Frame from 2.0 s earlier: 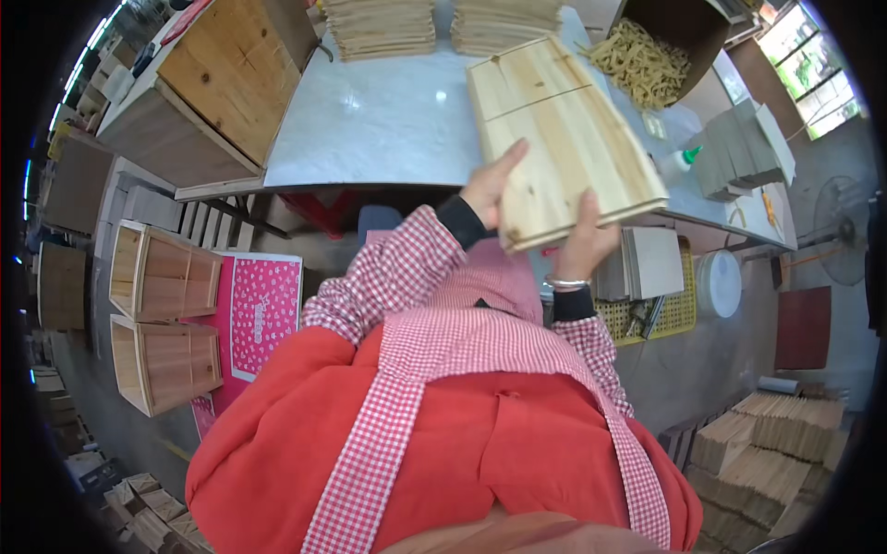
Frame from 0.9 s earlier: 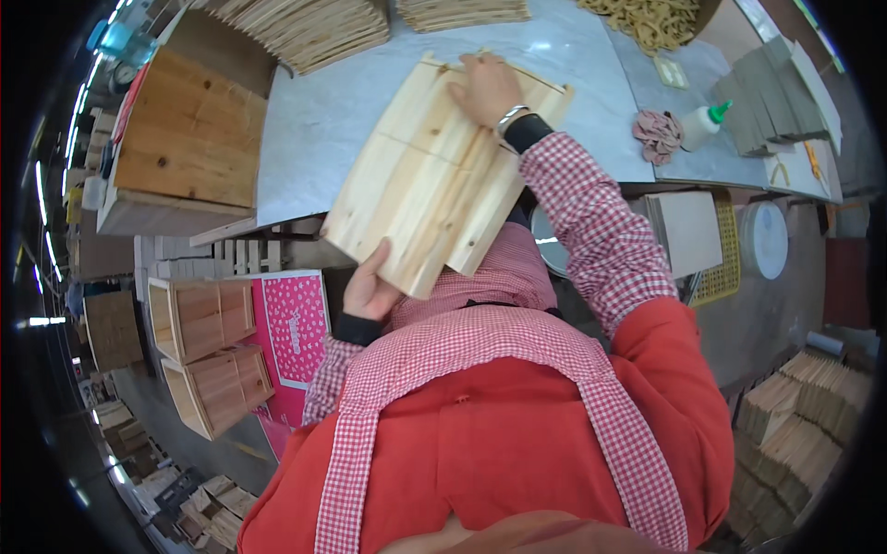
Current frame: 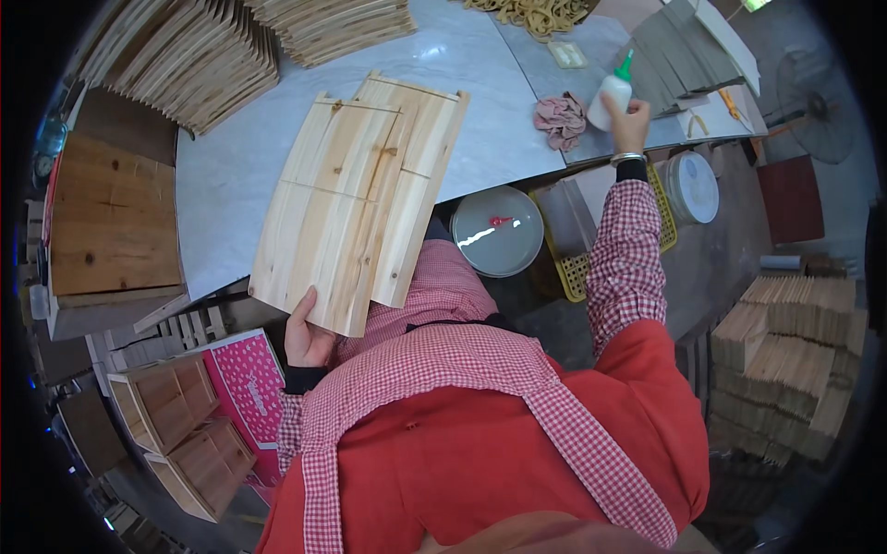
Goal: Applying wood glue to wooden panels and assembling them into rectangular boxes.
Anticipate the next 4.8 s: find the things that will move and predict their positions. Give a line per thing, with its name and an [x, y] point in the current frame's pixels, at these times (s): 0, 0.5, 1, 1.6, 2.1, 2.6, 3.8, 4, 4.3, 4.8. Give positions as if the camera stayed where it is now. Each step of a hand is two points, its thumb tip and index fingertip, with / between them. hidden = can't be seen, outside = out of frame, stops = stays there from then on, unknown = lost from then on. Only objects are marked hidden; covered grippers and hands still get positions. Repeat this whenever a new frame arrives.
white glue bottle with green nozzle: [611, 97] [591, 114] [410, 174] [425, 183] [423, 195] [435, 183] [474, 103] [453, 79] [411, 63] [387, 59]
crumpled pink rag: [560, 119] [560, 119] [560, 119] [640, 108] [639, 108] [626, 123] stops
left hand: [310, 289]/[319, 278] [306, 294]/[315, 282] [423, 184]/[423, 158] [408, 190]/[414, 159] [406, 203]/[414, 169] [411, 193]/[434, 163] [329, 278]/[334, 257] [323, 294]/[326, 273] [326, 295]/[328, 275] [325, 299]/[328, 280]
right hand: [600, 94]/[621, 91] [576, 113]/[611, 110] [425, 208]/[453, 134] [612, 113]/[609, 99] [624, 121]/[618, 110] [459, 211]/[445, 179] [502, 101]/[504, 84] [472, 75]/[478, 66] [408, 55]/[434, 50] [381, 60]/[402, 33]

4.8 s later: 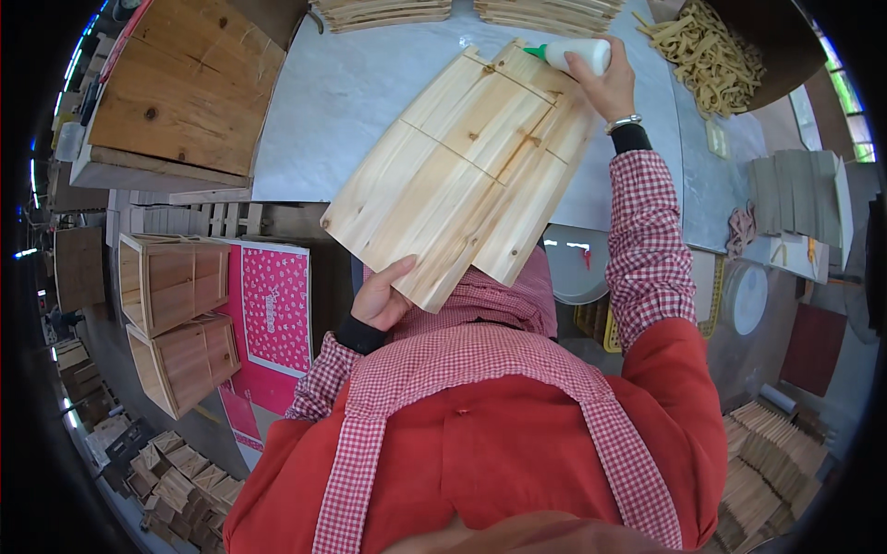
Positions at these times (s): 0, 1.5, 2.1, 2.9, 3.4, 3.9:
grooved wooden panel: [443, 173] [438, 174] [425, 185] [436, 181] [440, 174] [436, 171]
white glue bottle with green nozzle: [575, 55] [589, 98] [488, 132] [571, 199] [624, 153] [617, 134]
left hand: [410, 260]/[414, 238] [413, 257]/[417, 235] [418, 252]/[427, 232] [416, 252]/[422, 227] [402, 247]/[415, 225] [397, 245]/[412, 224]
right hand: [570, 54]/[598, 39] [584, 90]/[619, 89] [480, 135]/[520, 120] [567, 201]/[601, 175] [640, 155]/[640, 163] [630, 128]/[632, 137]

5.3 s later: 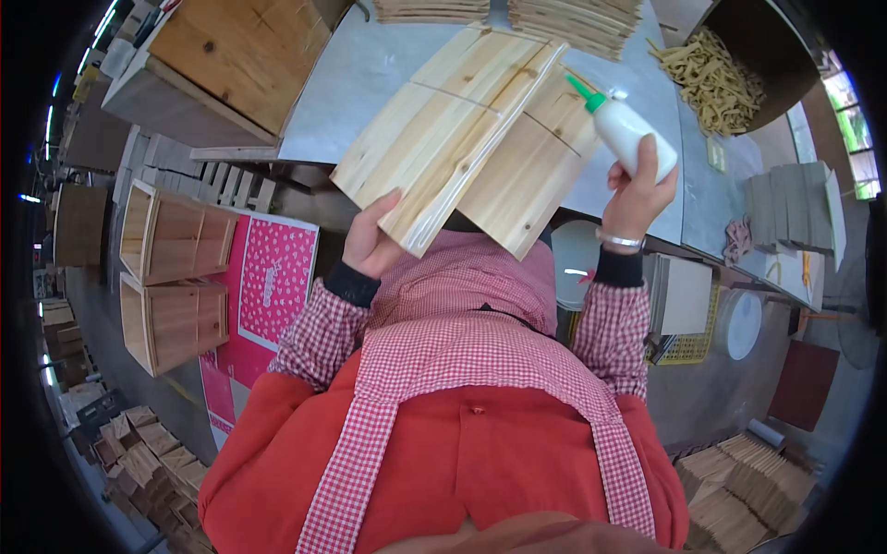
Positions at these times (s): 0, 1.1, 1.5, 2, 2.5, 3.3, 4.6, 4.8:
grooved wooden panel: [446, 132] [450, 127] [483, 94] hidden hidden hidden hidden hidden
grooved wooden panel: [534, 166] [534, 166] [534, 166] [534, 166] [534, 166] [513, 154] [527, 140] [527, 136]
white glue bottle with green nozzle: [629, 134] [558, 193] [660, 207] [744, 284] [691, 190] [553, 104] [669, 124] [665, 135]
left hand: [397, 195]/[410, 175] [415, 164]/[431, 146] [416, 153]/[424, 123] unknown
right hand: [647, 137]/[644, 139] [572, 184]/[582, 174] [694, 232]/[684, 201] [757, 314]/[744, 289] [711, 205]/[693, 198] [554, 99]/[579, 95] [679, 119]/[680, 134] [676, 130]/[676, 143]

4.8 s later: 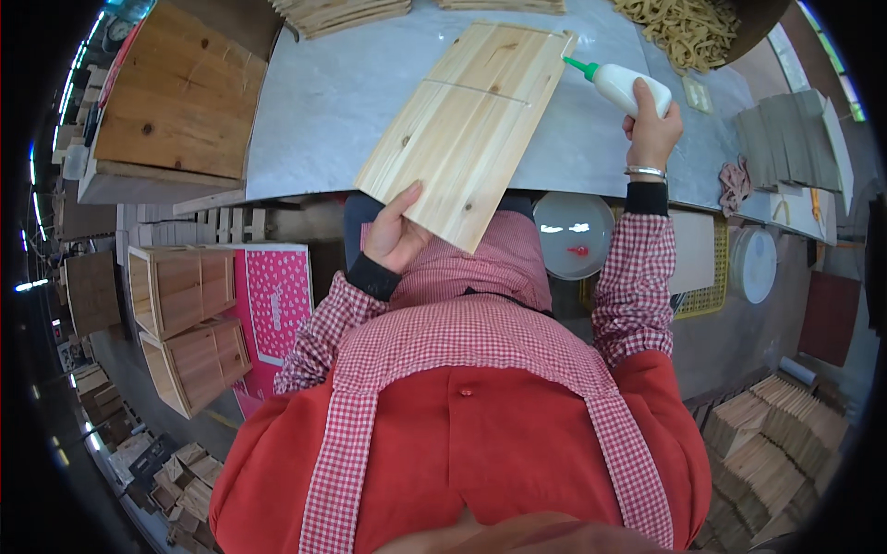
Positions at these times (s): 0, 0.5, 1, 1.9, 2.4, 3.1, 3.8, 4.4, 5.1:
grooved wooden panel: [467, 127] [457, 122] [442, 123] [299, 134] stops
grooved wooden panel: hidden hidden hidden hidden hidden [85, 116] [483, 155] [473, 168] [472, 165]
white glue bottle with green nozzle: [628, 89] [585, 188] [552, 213] [637, 129] [661, 147] [684, 169] [586, 58] [559, 58] [609, 88]
left hand: [414, 185]/[428, 172] [418, 163]/[434, 148] [408, 161]/[422, 146] unknown
right hand: [638, 81]/[643, 94] [605, 177]/[607, 177] [569, 203]/[576, 193] [674, 139]/[646, 134] [692, 158]/[667, 153] [722, 196]/[690, 173] [606, 51]/[607, 51] [564, 50]/[587, 50] [608, 86]/[631, 71]

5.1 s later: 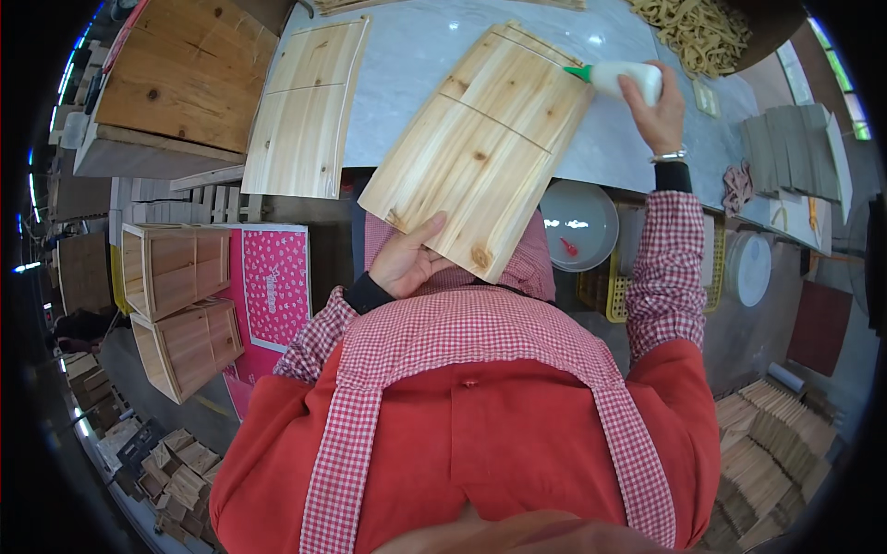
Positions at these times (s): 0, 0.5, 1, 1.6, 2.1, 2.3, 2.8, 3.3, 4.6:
grooved wooden panel: [481, 145] [488, 127] [487, 127] [487, 119] [485, 114] [483, 114] [477, 102] [457, 97] [447, 97]
white glue bottle with green nozzle: [621, 80] [557, 91] [572, 103] [643, 155] [652, 77] [647, 69] [628, 119] [595, 171] [624, 76]
left hand: [441, 217]/[450, 210] [462, 188]/[472, 184] [460, 186]/[469, 184] [435, 167]/[457, 160] [425, 182]/[442, 166] [425, 183]/[442, 167] [425, 162]/[441, 144] [423, 132]/[441, 115] [387, 178]/[406, 154]
right hand: [620, 79]/[643, 67] [559, 87]/[586, 75] [571, 103]/[593, 81] [660, 153]/[665, 148] [670, 71]/[669, 83] [661, 61]/[664, 76] [647, 106]/[643, 108] [612, 168]/[616, 152] [647, 70]/[650, 74]

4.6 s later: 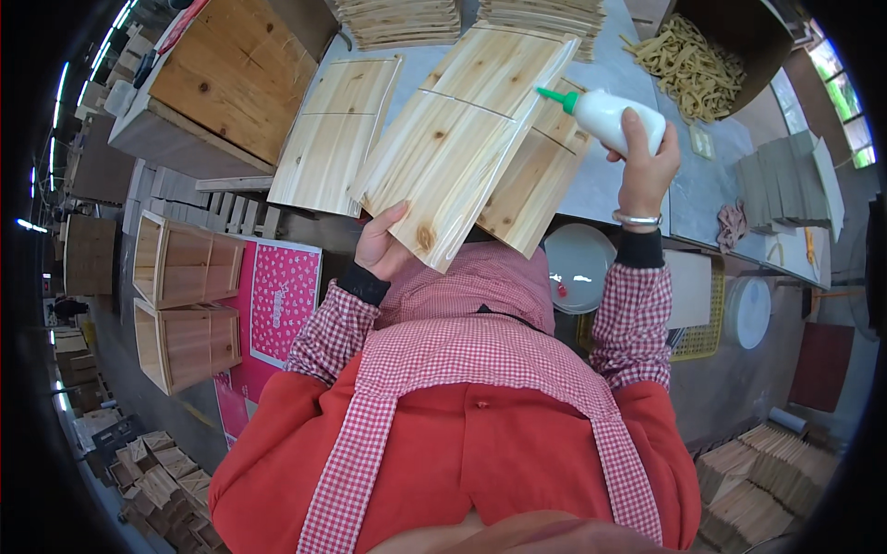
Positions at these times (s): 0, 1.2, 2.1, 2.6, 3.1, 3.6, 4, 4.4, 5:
grooved wooden panel: [538, 169] [538, 169] [516, 150] [506, 145] [500, 149] [507, 133] [506, 126] [501, 133] [490, 118]
white glue bottle with green nozzle: [614, 119] [642, 159] [621, 98] [553, 116] [571, 128] [613, 147] [635, 95] [629, 93] [591, 147]
right hand: [633, 112]/[638, 117] [660, 158]/[658, 160] [619, 93]/[639, 89] [555, 109]/[574, 106] [571, 125]/[588, 112] [621, 140]/[628, 140] [643, 88]/[646, 96] [638, 83]/[644, 92] [604, 129]/[608, 130]

